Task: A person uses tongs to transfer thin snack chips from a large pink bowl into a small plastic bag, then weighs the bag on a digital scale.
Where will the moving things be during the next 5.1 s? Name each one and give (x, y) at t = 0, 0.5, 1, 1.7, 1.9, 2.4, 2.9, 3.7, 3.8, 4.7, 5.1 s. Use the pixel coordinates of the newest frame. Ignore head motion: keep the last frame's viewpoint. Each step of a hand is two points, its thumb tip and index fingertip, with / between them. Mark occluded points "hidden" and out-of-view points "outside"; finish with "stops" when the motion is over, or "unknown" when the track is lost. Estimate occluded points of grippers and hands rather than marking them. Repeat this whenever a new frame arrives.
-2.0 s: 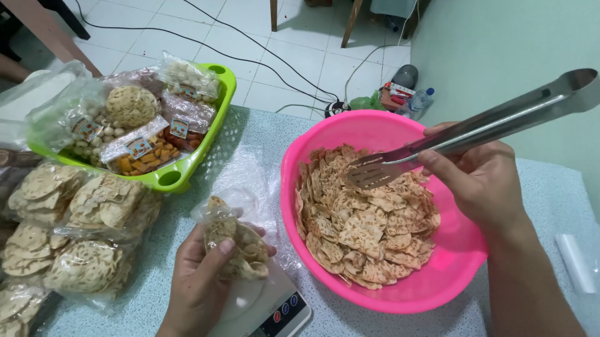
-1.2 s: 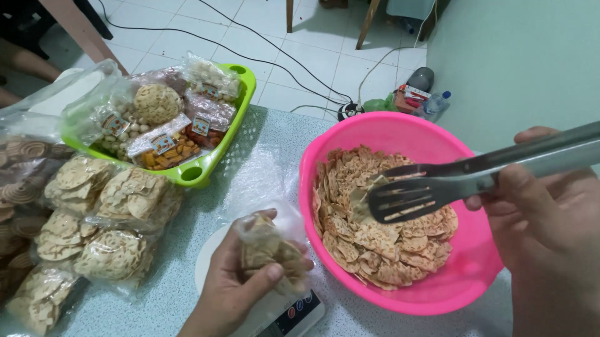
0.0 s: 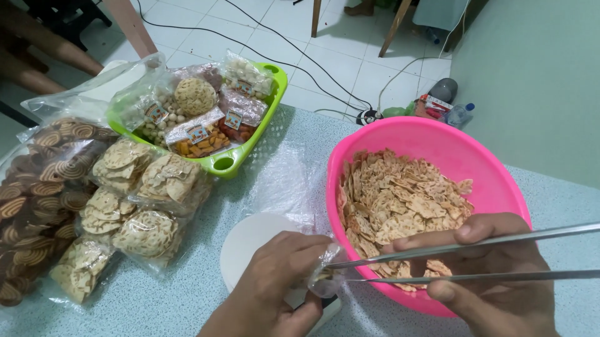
metal tongs: (473, 259) (477, 285) (518, 220) (518, 143) (539, 141) (496, 155) (532, 141) (519, 146) (516, 146) (559, 145) (549, 142)
small clear plastic bag of chips: (322, 273) (325, 297) (312, 267) (275, 244) (270, 240) (272, 239) (269, 238) (274, 241) (272, 239) (265, 213) (268, 189)
left hand: (331, 287)/(338, 250) (349, 329)/(352, 271) (329, 302)/(321, 235) (251, 222)/(272, 202) (246, 222)/(278, 209) (270, 231)/(289, 212) (266, 229)/(285, 210) (271, 232)/(288, 212) (269, 231)/(287, 212) (285, 232)/(270, 179) (280, 199)/(283, 173)
right hand: (433, 286)/(463, 245) (399, 326)/(401, 266) (541, 239)/(537, 182) (463, 165)/(468, 147) (479, 156)/(495, 136) (450, 180)/(448, 160) (473, 159)/(484, 140) (459, 169)/(469, 143) (460, 170)/(470, 141) (492, 173)/(511, 133) (489, 165)/(496, 149)

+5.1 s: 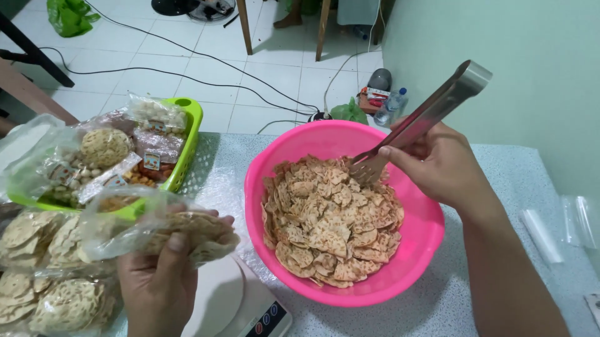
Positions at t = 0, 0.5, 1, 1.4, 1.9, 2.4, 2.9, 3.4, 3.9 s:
metal tongs: (422, 122) (426, 130) (392, 183) (370, 212) (361, 210) (357, 214) (362, 221) (429, 163) (398, 130)
small clear plastic bag of chips: (169, 229) (232, 256) (257, 276) (249, 277) (233, 272) (232, 276) (238, 277) (216, 256) (185, 256)
left hand: (181, 237)/(187, 209) (238, 259)/(239, 226) (261, 291)/(259, 245) (256, 284)/(253, 239) (216, 279)/(251, 239) (213, 275)/(250, 252) (258, 302)/(256, 253) (221, 279)/(227, 233) (185, 239)/(194, 238)
right hand: (381, 152)/(387, 136) (426, 129)/(420, 111) (392, 187)/(379, 164) (358, 229)/(355, 194) (363, 223)/(362, 186) (346, 232)/(344, 195) (339, 248)/(345, 206) (454, 166)/(440, 130) (367, 153)/(380, 124)

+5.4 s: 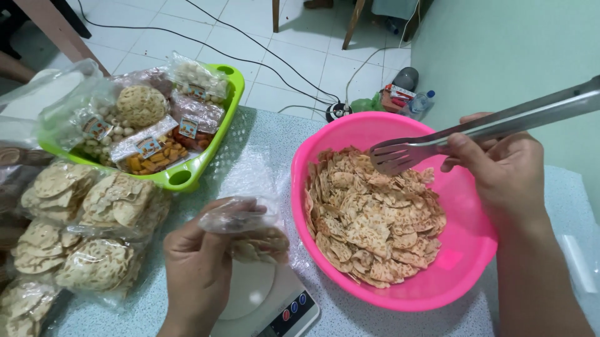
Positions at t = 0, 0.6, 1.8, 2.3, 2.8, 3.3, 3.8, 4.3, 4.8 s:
metal tongs: (487, 127) (474, 230) hidden hidden (431, 167) (429, 171) outside outside outside
small clear plastic bag of chips: (248, 234) (313, 284) (225, 269) (214, 272) (214, 272) (224, 278) (251, 276) (257, 285) (257, 304)
left hand: (231, 215)/(251, 211) (316, 291)/(327, 260) (242, 313)/(246, 288) (137, 223)/(143, 246) (89, 242)/(128, 260) outside/(229, 276) (245, 335)/(262, 253) outside/(247, 282) outside/(262, 302)
right hand: (453, 136)/(460, 124) (499, 231)/(493, 189) unknown

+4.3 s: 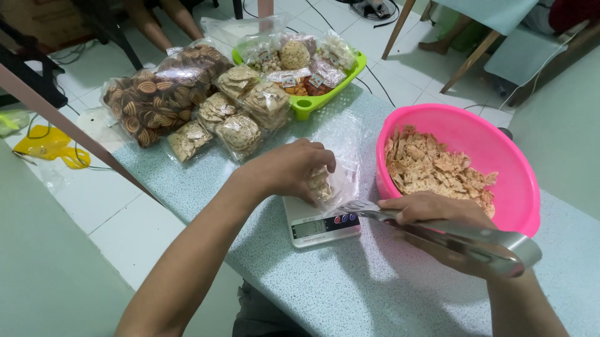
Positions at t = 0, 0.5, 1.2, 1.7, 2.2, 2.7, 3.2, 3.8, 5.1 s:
metal tongs: (445, 232) (481, 249) (493, 279) (479, 303) (481, 265) (518, 238) (532, 224) (576, 215) (566, 192)
small clear plastic bag of chips: (330, 187) (331, 191) (335, 204) (341, 213) (352, 210) (351, 198) (350, 200) (351, 203) (360, 189)
left hand: (315, 209)/(330, 176) (318, 216)/(340, 184) (330, 231)/(346, 201) (337, 245)/(356, 215) (346, 242)/(372, 214) (343, 214)/(363, 196) (340, 208)/(368, 197) (355, 216)/(370, 211) (371, 180)/(387, 178)
right hand: (403, 239)/(398, 219) (432, 252)/(438, 235) (444, 288)/(451, 264) outside/(437, 291) (441, 281)/(460, 256) (593, 270)/(549, 221) (589, 238)/(559, 213) outside outside

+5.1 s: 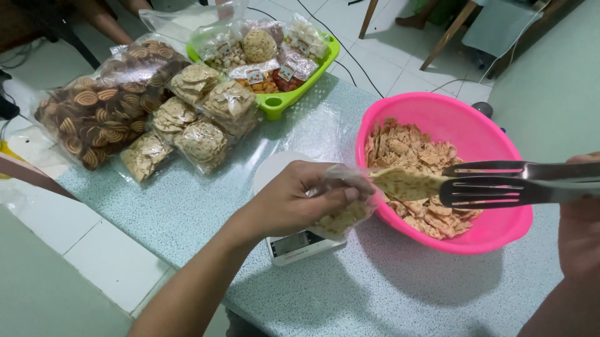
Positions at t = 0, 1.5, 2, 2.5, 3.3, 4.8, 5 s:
metal tongs: (562, 183) (512, 211) (505, 196) (456, 181) (450, 156) (487, 134) (493, 135)
small clear plastic bag of chips: (342, 203) (380, 242) (355, 189) (345, 141) (324, 162) (337, 174) (334, 173)
left hand: (353, 196)/(372, 192) (367, 251)/(429, 197) (350, 181)/(370, 161) (360, 150)/(359, 135) (308, 173)/(326, 161) (343, 189)/(362, 177) (344, 190)/(357, 180)
right hand: outside (563, 216)/(535, 195) (538, 198)/(521, 183) (476, 196)/(475, 166) (439, 166)/(475, 134) (425, 156)/(450, 128) (438, 153)/(461, 127)

